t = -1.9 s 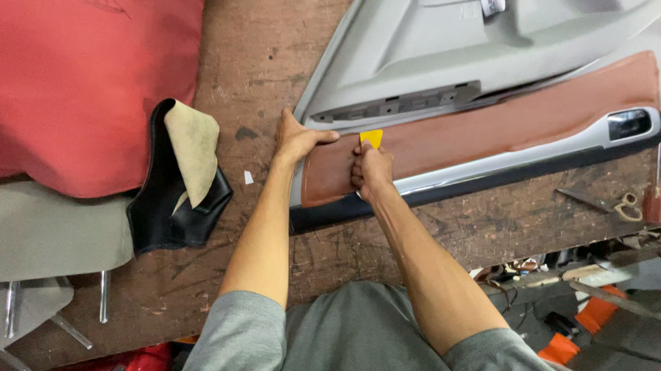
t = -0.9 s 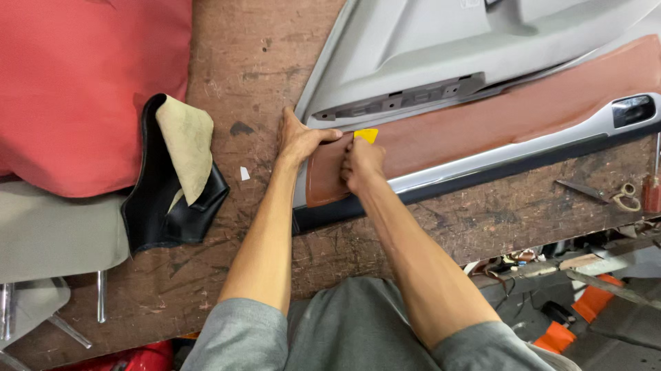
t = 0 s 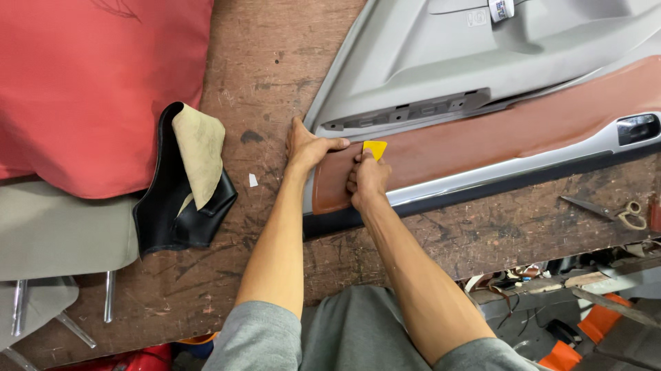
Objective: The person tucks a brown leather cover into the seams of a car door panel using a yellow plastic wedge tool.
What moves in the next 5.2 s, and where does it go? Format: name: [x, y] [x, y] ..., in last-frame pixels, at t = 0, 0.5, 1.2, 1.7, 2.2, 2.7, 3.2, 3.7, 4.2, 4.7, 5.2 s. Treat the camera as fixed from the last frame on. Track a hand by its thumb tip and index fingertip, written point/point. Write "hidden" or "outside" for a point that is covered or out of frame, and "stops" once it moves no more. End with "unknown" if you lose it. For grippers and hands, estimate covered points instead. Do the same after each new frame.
yellow plastic wedge tool: [374, 150] [375, 142] [364, 150] [361, 149] [351, 149] [340, 152] [333, 157] [334, 168] [327, 158] [323, 160] [337, 164]
left hand: [346, 144]/[304, 116] [345, 143]/[301, 116] [345, 143]/[296, 117] [347, 145]/[296, 120] [342, 135]/[301, 119] [343, 136]/[300, 119] [344, 131]/[296, 117] [327, 143]/[280, 138] [316, 144]/[281, 143] [307, 144]/[284, 147] [309, 157]/[276, 158]
right hand: [368, 148]/[362, 158] [367, 142]/[372, 150] [360, 151]/[358, 164] [349, 143]/[343, 156] [339, 145]/[337, 157] [329, 150]/[326, 163] [324, 162]/[323, 175] [332, 175]/[333, 190] [324, 163]/[330, 178] [323, 166]/[323, 181] [348, 170]/[351, 169]

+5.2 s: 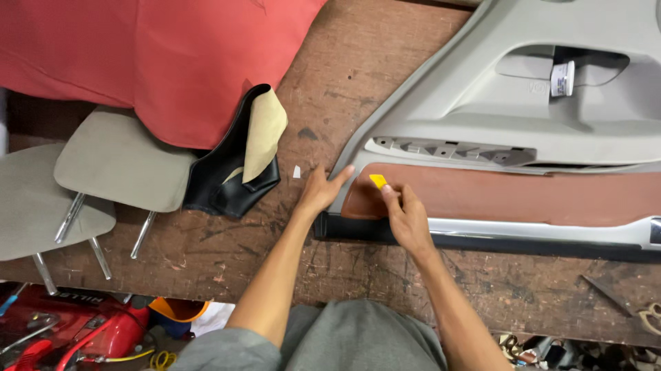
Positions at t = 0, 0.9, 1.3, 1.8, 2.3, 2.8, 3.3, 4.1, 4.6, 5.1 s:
yellow plastic wedge tool: [379, 181] [354, 173] [376, 186] [363, 182] [365, 174] [365, 175] [364, 171] [363, 176] [356, 175] [365, 179]
left hand: [354, 169]/[321, 162] [352, 196]/[321, 165] [348, 180]/[322, 167] [342, 154]/[330, 168] [341, 153]/[331, 168] [342, 154]/[328, 166] [339, 152]/[329, 164] [338, 152]/[327, 167] [335, 154]/[325, 169] [337, 158]/[328, 171]
right hand: [388, 189]/[389, 190] [361, 172]/[364, 179] [373, 194]/[372, 191] [362, 185]/[360, 188] [360, 175]/[360, 191] [361, 176]/[360, 191] [358, 172]/[357, 186] [360, 181]/[357, 196] [355, 176]/[358, 191] [363, 177]/[362, 192]

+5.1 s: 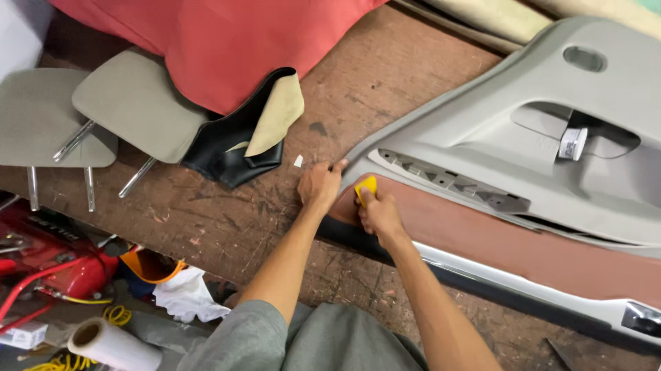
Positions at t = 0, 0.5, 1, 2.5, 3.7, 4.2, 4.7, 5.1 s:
yellow plastic wedge tool: [366, 188] [352, 195] [353, 191] [353, 189] hidden [351, 80] [369, 210] [371, 219]
left hand: [345, 160]/[332, 170] [342, 171]/[333, 167] [340, 160]/[330, 166] [336, 221]/[341, 209] [346, 207]/[333, 189] [299, 215]/[292, 193] unknown
right hand: [365, 185]/[359, 199] [351, 199]/[349, 210] [347, 193]/[343, 202] [349, 194]/[352, 196] [357, 202]/[365, 198] [354, 148]/[361, 140] [366, 220]/[370, 223] [360, 226]/[374, 212]

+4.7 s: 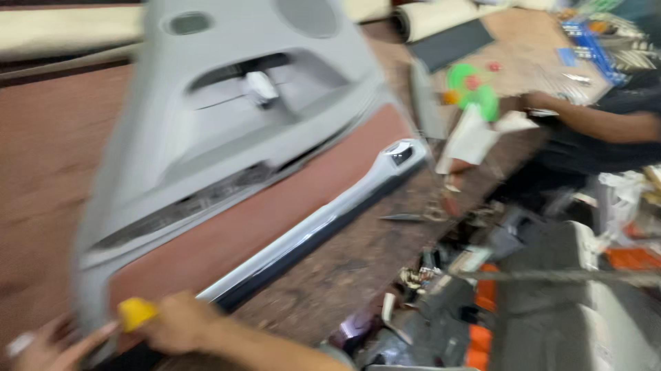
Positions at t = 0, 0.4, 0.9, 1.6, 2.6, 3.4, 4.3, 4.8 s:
yellow plastic wedge tool: [136, 313] [139, 323] [119, 333] [104, 339] [94, 344] [83, 347] [85, 352] [104, 350]
right hand: [140, 326]/[156, 318] [131, 342]/[140, 312] [132, 332]/[130, 322] [130, 325]/[115, 323] [106, 340]/[104, 327] [100, 339]/[97, 332] [98, 353]/[93, 338] [110, 356]/[106, 346]

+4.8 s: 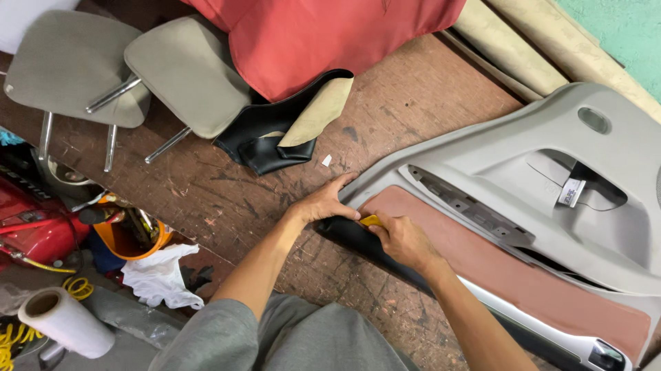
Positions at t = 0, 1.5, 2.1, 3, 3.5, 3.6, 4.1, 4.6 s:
yellow plastic wedge tool: [372, 222] [364, 206] [378, 215] [372, 212] [372, 209] [368, 211] [381, 218] [399, 227]
left hand: [356, 220]/[355, 173] [357, 215]/[362, 175] [359, 205]/[357, 174] [360, 222]/[361, 175] [357, 223]/[361, 175] [357, 226]/[362, 176] [348, 246]/[315, 196] [347, 245]/[327, 220]
right hand: [372, 228]/[373, 221] [367, 215]/[373, 210] [374, 220]/[379, 216] [374, 220]/[377, 211] [373, 217]/[371, 210] [372, 219]/[371, 208] [380, 225]/[381, 219] [402, 231]/[397, 234]

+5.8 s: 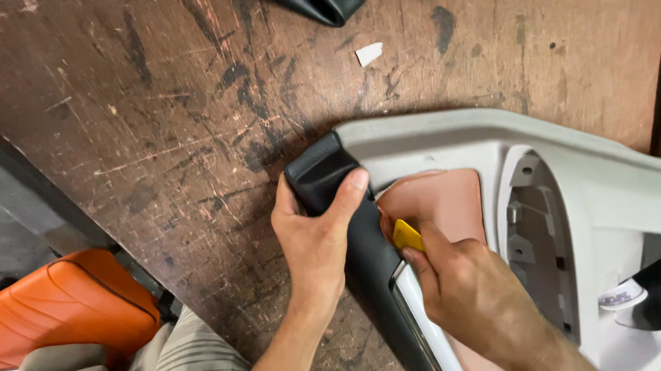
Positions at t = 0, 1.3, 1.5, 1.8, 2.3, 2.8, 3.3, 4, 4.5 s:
yellow plastic wedge tool: [407, 236] [416, 224] [406, 211] [422, 233] [428, 233] [416, 209] [441, 239] [427, 232] [425, 228]
left hand: [359, 177]/[335, 166] [369, 155]/[347, 144] [372, 153]/[349, 143] [369, 161]/[347, 146] [371, 157]/[346, 140] [374, 155]/[348, 141] [374, 160]/[349, 144] [370, 158]/[345, 143] [370, 155]/[346, 142]
right hand: [409, 255]/[419, 242] [412, 237]/[418, 217] [408, 229]/[416, 222] [424, 250]/[423, 235] [426, 247]/[434, 230] [417, 230]/[419, 205] [431, 244]/[443, 227] [421, 241]/[435, 227] [421, 239]/[437, 220]

